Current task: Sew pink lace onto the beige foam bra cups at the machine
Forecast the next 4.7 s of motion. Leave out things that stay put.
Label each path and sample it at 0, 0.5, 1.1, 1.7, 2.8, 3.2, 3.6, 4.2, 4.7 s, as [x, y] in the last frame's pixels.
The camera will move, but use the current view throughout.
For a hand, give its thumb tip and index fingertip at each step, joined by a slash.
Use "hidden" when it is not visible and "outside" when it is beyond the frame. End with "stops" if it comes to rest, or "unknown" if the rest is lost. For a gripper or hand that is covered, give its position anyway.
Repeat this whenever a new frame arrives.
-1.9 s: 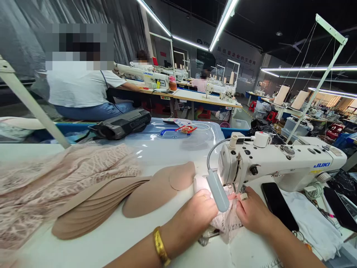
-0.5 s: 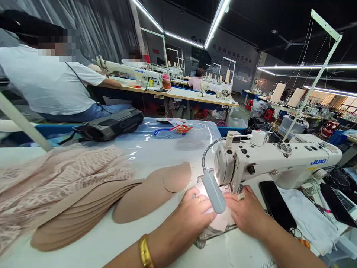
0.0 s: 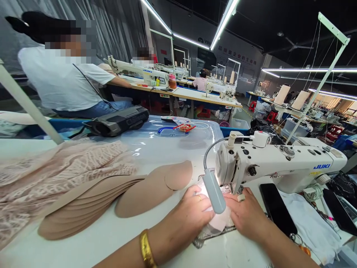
pink lace-covered foam bra cup: [216, 211] [216, 210] [215, 207] [202, 194] [207, 182] stops
left hand: [211, 212]/[213, 221] [212, 212]/[214, 220] [207, 214]/[215, 219] [206, 219]/[204, 229] outside unknown
right hand: [236, 211]/[223, 207] [238, 204]/[228, 202] [238, 208]/[226, 207] [234, 216]/[231, 223] [235, 212]/[228, 213] [201, 264]/[189, 256] outside outside outside/[199, 266]

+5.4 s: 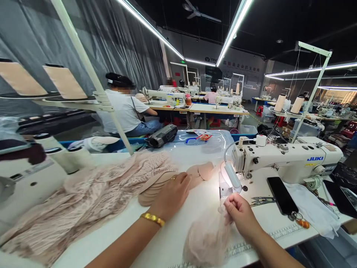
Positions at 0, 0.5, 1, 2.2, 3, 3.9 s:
pink lace piece: [208, 235] [209, 237] [209, 236] [202, 185] [209, 197] [210, 197]
beige foam bra cup: [192, 176] [191, 177] [191, 178] hidden [184, 180] [184, 180]
left hand: [185, 186]/[193, 183] [189, 186]/[191, 179] [192, 183]/[183, 187] unknown
right hand: [225, 199]/[227, 208] [223, 201]/[227, 209] [224, 200]/[226, 207] [233, 201]/[225, 203] [237, 198]/[235, 206] [240, 201]/[233, 204]

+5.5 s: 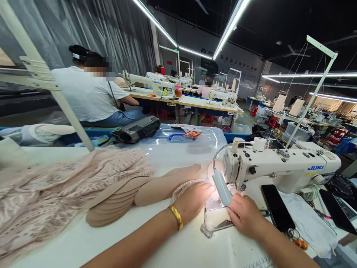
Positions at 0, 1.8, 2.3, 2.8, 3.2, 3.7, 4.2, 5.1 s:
pink lace piece: [194, 191] outside [204, 265] [216, 241] [217, 237] [211, 236] [228, 252] [231, 236]
beige foam bra cup: [158, 189] outside [206, 267] [217, 245] [218, 242] [214, 237] [227, 254] [230, 237]
right hand: [229, 209]/[229, 215] outside/[223, 228] outside/[224, 225] [225, 247]/[235, 212] [227, 240]/[237, 208] [220, 262]/[237, 213] [224, 229]/[219, 229] [236, 209]/[230, 215]

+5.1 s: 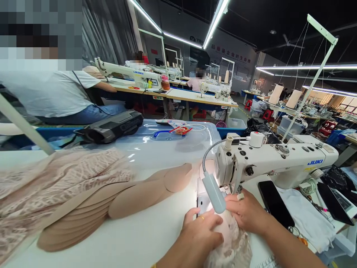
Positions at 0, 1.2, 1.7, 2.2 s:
pink lace piece: [228, 240] [216, 231] [216, 222] [216, 219]
beige foam bra cup: [226, 240] [216, 229] [216, 220] [216, 218]
left hand: [212, 260]/[215, 255] [215, 232]/[201, 237] [215, 220]/[207, 223] unknown
right hand: [232, 210]/[226, 217] [234, 214]/[231, 226] [237, 207]/[228, 208] [240, 203]/[226, 202]

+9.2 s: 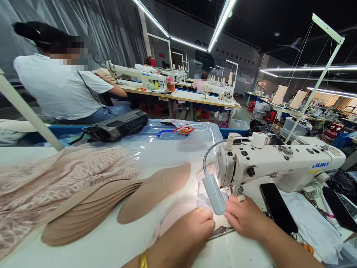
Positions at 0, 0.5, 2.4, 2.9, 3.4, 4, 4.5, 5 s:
pink lace piece: [181, 216] [193, 204] hidden hidden hidden hidden hidden hidden
beige foam bra cup: [181, 216] [193, 204] hidden hidden hidden hidden hidden hidden
pink lace piece: hidden hidden hidden hidden outside outside [163, 248] [166, 258]
left hand: [204, 225]/[209, 237] [216, 208]/[225, 214] outside unknown

